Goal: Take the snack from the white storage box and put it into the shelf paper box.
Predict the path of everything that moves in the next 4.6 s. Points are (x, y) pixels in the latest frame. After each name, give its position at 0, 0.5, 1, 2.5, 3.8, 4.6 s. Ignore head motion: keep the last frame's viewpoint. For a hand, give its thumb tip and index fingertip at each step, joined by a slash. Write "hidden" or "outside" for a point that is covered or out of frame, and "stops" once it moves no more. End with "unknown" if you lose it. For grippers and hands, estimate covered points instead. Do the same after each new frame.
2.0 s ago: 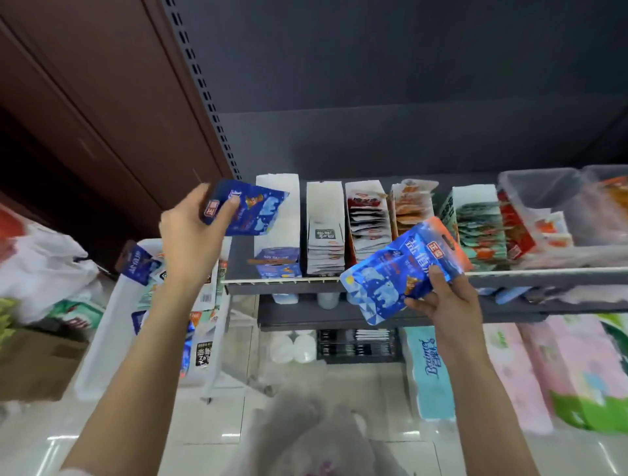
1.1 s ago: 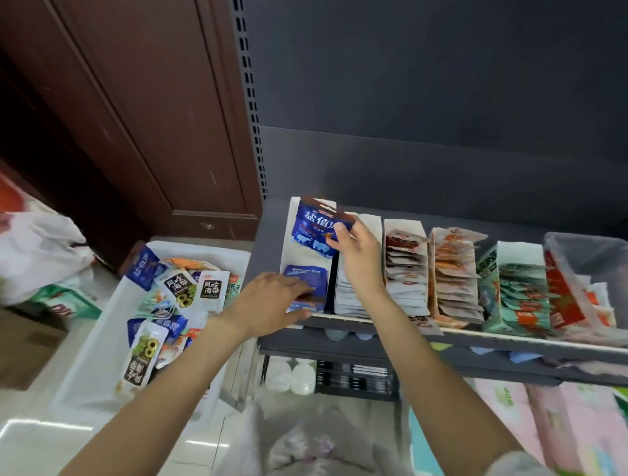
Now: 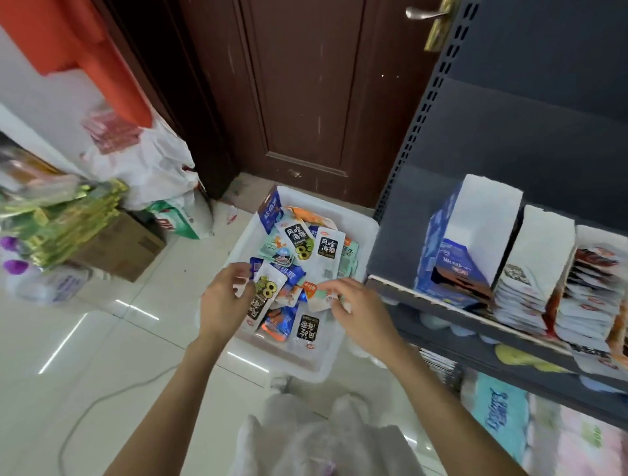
blue polar-bear snack pouch: (270, 209) (270, 209) (260, 201) (500, 357) outside outside
mint-green fish snack pouch: (278, 249) (278, 249) (273, 218) (565, 425) outside outside
mint-green fish snack pouch: hidden hidden hidden (532, 386) outside outside
left hand: (250, 280)/(251, 265) (269, 221)/(262, 209) (244, 192)/(247, 194) (535, 385)/(543, 370) outside outside
right hand: (330, 295)/(315, 283) (284, 265)/(285, 229) (296, 213)/(296, 216) (512, 475)/(593, 400) outside outside

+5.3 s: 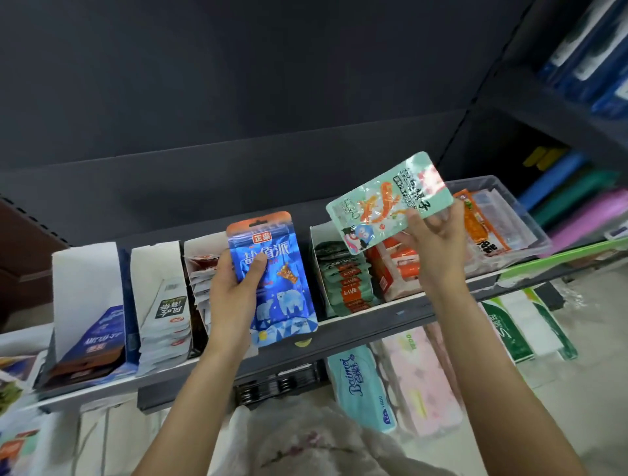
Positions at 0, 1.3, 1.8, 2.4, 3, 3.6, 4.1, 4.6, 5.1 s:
blue polar-bear snack pouch: (274, 279) (320, 268) (154, 258) (92, 334) (98, 338) stops
white kelp snack packet: (48, 380) (48, 380) (48, 380) (48, 380) (48, 380) (48, 380) (32, 404) (15, 435) outside
left hand: (259, 251)/(255, 246) (319, 244)/(310, 237) (64, 361)/(64, 339) (64, 396)/(73, 367) outside outside outside outside outside
right hand: (410, 207)/(427, 196) (336, 247)/(341, 232) (180, 253)/(182, 253) (108, 335)/(112, 325) outside outside outside/(25, 383) outside/(12, 401) outside

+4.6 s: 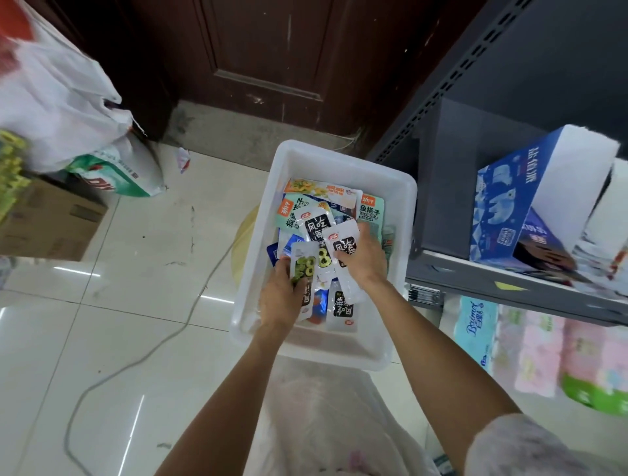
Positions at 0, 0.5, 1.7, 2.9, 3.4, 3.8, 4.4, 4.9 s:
white kelp snack packet: (304, 272) (338, 232) outside outside outside outside outside outside
white kelp snack packet: (319, 236) (360, 241) hidden outside outside outside outside hidden
white kelp snack packet: (345, 253) (389, 287) outside hidden outside hidden hidden hidden
left hand: (302, 273)/(291, 262) (350, 240)/(339, 222) outside outside outside outside outside/(589, 231) (609, 259)/(578, 240)
right hand: (334, 251)/(355, 226) (388, 268)/(393, 260) outside outside outside outside outside (612, 247)/(600, 219)

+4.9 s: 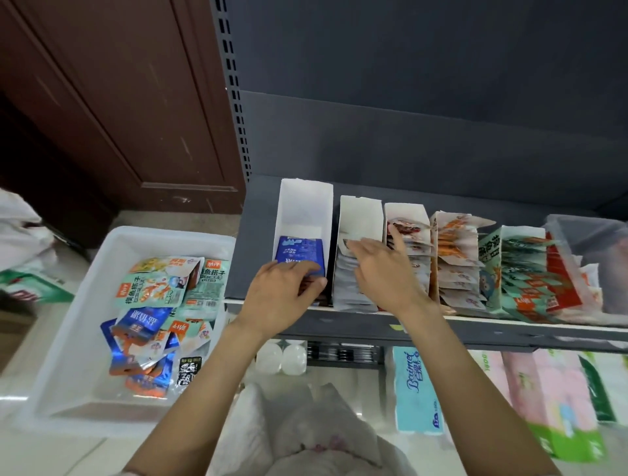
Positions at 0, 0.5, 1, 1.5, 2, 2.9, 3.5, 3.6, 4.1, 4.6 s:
mint-green fish snack pouch: (208, 283) (208, 283) (208, 283) (208, 283) (171, 304) (114, 323) (119, 290) (137, 288) (192, 312) (390, 411)
mint-green fish snack pouch: hidden hidden hidden hidden hidden hidden (134, 285) (94, 304) (143, 310) (354, 379)
left hand: (325, 274)/(318, 264) (165, 343)/(163, 339) (130, 328)/(117, 301) (158, 328)/(153, 287) (155, 322)/(155, 288) (104, 337)/(127, 310) (112, 307)/(125, 280) (114, 313)/(126, 281) (165, 324)/(163, 291) (378, 425)/(376, 372)
right hand: (362, 265)/(351, 244) (258, 350)/(237, 340) (164, 332)/(171, 297) (194, 316)/(195, 297) (187, 311)/(188, 298) (127, 296)/(127, 286) (126, 317)/(145, 303) (143, 315)/(157, 304) (179, 353)/(184, 329) (414, 431)/(454, 381)

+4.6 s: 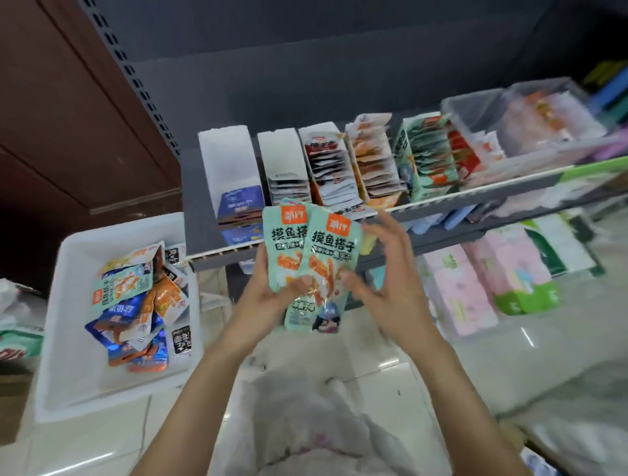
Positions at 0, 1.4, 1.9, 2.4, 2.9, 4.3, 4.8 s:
mint-green fish snack pouch: (327, 269) (419, 139) hidden hidden hidden hidden hidden
mint-green fish snack pouch: (287, 250) (400, 143) (427, 136) (503, 51) (425, 110) hidden hidden
mint-green fish snack pouch: hidden hidden (400, 110) (386, 137) (393, 133) (440, 86) (434, 108)
mint-green fish snack pouch: hidden (367, 123) (381, 111) (356, 120) (365, 114) (394, 118) (395, 115)
left hand: (317, 278)/(303, 239) (406, 139)/(376, 120) (405, 124)/(393, 109) (376, 131)/(365, 116) (383, 126)/(374, 110) (394, 116)/(390, 104) (397, 113)/(382, 107)
right hand: (340, 267)/(359, 221) (433, 116)/(424, 125) (432, 121)/(444, 106) (517, 48)/(522, 39) (437, 99)/(434, 99) (455, 65)/(449, 66) (439, 100)/(432, 93)

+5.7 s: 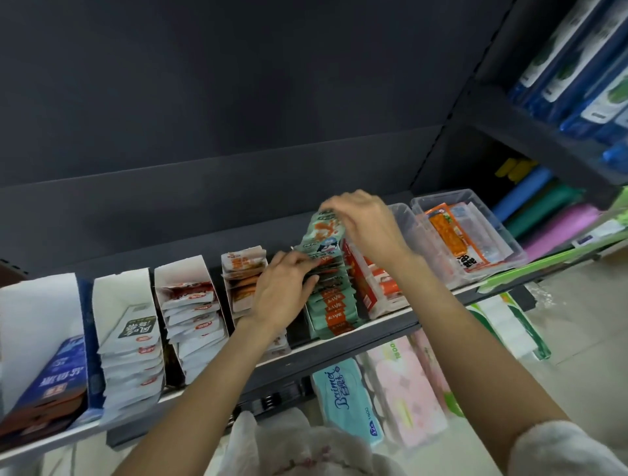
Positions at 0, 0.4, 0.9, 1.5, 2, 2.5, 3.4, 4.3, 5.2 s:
mint-green fish snack pouch: (324, 234) (318, 263) hidden hidden hidden hidden hidden hidden hidden
left hand: (317, 270)/(320, 250) (314, 270)/(315, 247) (234, 332)/(241, 315) outside outside outside outside outside outside
right hand: (337, 213)/(321, 212) (323, 248)/(302, 240) (303, 307)/(302, 304) outside outside outside outside outside (3, 372)/(12, 354)

